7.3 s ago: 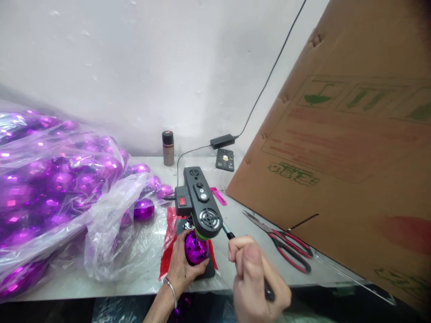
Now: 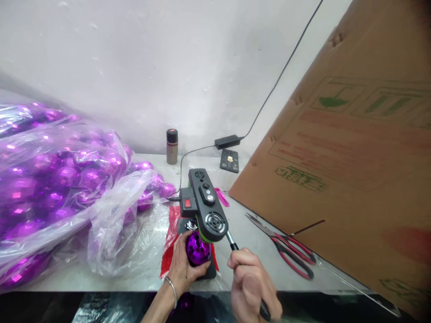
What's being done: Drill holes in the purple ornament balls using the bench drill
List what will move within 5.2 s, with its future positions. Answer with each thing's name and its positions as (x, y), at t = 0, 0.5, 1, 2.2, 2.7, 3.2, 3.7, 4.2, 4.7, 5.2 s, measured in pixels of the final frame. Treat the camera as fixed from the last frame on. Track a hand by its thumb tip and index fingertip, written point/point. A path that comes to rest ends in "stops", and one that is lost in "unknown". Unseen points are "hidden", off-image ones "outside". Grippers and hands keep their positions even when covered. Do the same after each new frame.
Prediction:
purple faceted ornament ball: hidden hidden hidden hidden hidden hidden (160, 242) (169, 242) (182, 242) (198, 246)
black-handled bench drill lever: (248, 276) (248, 275) (246, 274) (238, 269) (248, 264) (245, 263) (249, 268) (251, 268) stops
right hand: (245, 270)/(232, 287) (245, 269)/(232, 287) (250, 270)/(230, 287) (241, 271)/(227, 283) (246, 258)/(237, 283) (244, 260)/(233, 284) (252, 259)/(239, 288) (250, 258)/(238, 286) (253, 247)/(243, 282) (251, 252)/(239, 282)

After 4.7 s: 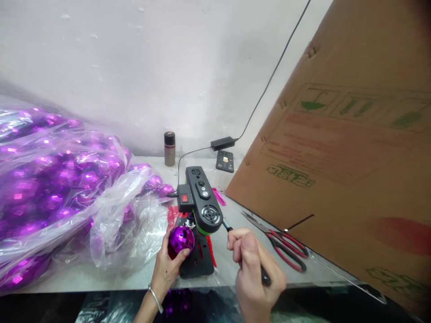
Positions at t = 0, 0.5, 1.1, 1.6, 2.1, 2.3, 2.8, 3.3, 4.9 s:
purple faceted ornament ball: (181, 241) (196, 245) (196, 245) (196, 245) (196, 246) (196, 245) (197, 244) (196, 244) hidden
purple faceted ornament ball: (166, 191) (166, 191) (166, 191) (166, 191) (166, 191) (166, 191) (166, 191) (166, 191) (163, 212)
black-handled bench drill lever: (247, 254) (247, 257) (242, 264) (240, 266) (240, 267) (240, 267) (240, 265) (234, 266) (239, 256)
left hand: (185, 244)/(174, 227) (202, 255)/(188, 230) (202, 254)/(188, 230) (202, 254)/(188, 231) (202, 252)/(189, 231) (202, 253)/(189, 230) (201, 252)/(189, 230) (202, 251)/(189, 230) (169, 216)/(159, 204)
right hand: (244, 236)/(236, 268) (243, 240)/(233, 268) (237, 255)/(227, 275) (237, 259)/(226, 277) (237, 260)/(227, 279) (239, 259)/(226, 279) (242, 257)/(225, 277) (241, 262)/(222, 280) (239, 252)/(228, 276)

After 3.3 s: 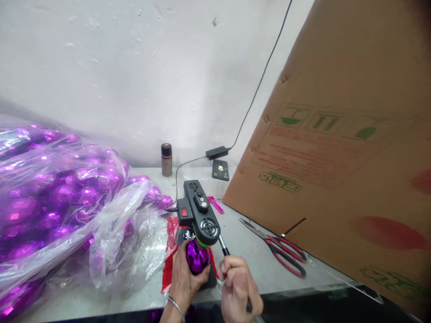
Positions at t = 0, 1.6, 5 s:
purple faceted ornament ball: (165, 203) (162, 225) (169, 249)
black-handled bench drill lever: (236, 276) (240, 266) (246, 269)
left hand: (203, 263)/(189, 241) (168, 228)/(158, 216) (159, 245)/(163, 236)
right hand: (241, 271)/(225, 291) (239, 261)/(231, 287) outside

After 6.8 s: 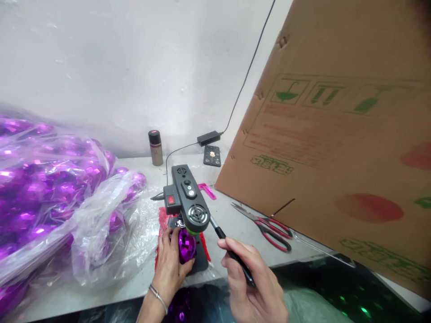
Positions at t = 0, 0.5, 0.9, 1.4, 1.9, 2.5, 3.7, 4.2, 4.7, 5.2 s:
purple faceted ornament ball: hidden hidden hidden hidden hidden hidden hidden hidden (144, 222) (157, 230)
black-handled bench drill lever: (235, 256) (235, 256) (235, 254) (231, 261) (232, 260) (230, 260) (226, 251) (229, 250) (231, 250) (234, 250)
left hand: (186, 255)/(180, 228) (199, 248)/(186, 228) (197, 249)/(183, 228) (197, 248)/(183, 229) (197, 248)/(183, 229) (197, 248)/(183, 229) (192, 286)/(191, 273) unknown
right hand: (228, 255)/(220, 240) (230, 256)/(221, 244) (229, 252)/(216, 243) (230, 260)/(218, 277) (227, 260)/(217, 278) (235, 261)/(220, 280) (229, 242)/(219, 267) unknown

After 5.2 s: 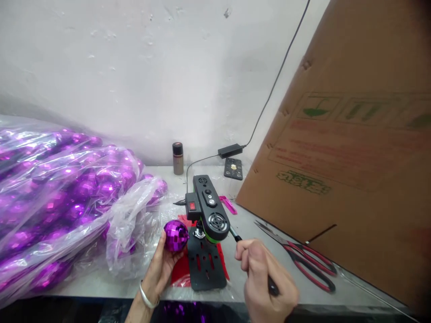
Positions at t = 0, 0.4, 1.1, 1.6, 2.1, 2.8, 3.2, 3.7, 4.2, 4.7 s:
purple faceted ornament ball: (176, 236) (194, 253) (199, 263) (192, 253) (200, 257) (206, 257) (205, 257) (194, 246) (194, 245) (201, 254)
left hand: (166, 229)/(178, 231) (200, 256)/(186, 237) (206, 274)/(193, 243) (195, 253)/(187, 238) (205, 263)/(192, 238) (212, 269)/(198, 240) (211, 272)/(198, 240) (195, 244)/(190, 230) (194, 245)/(190, 232) (206, 263)/(194, 238)

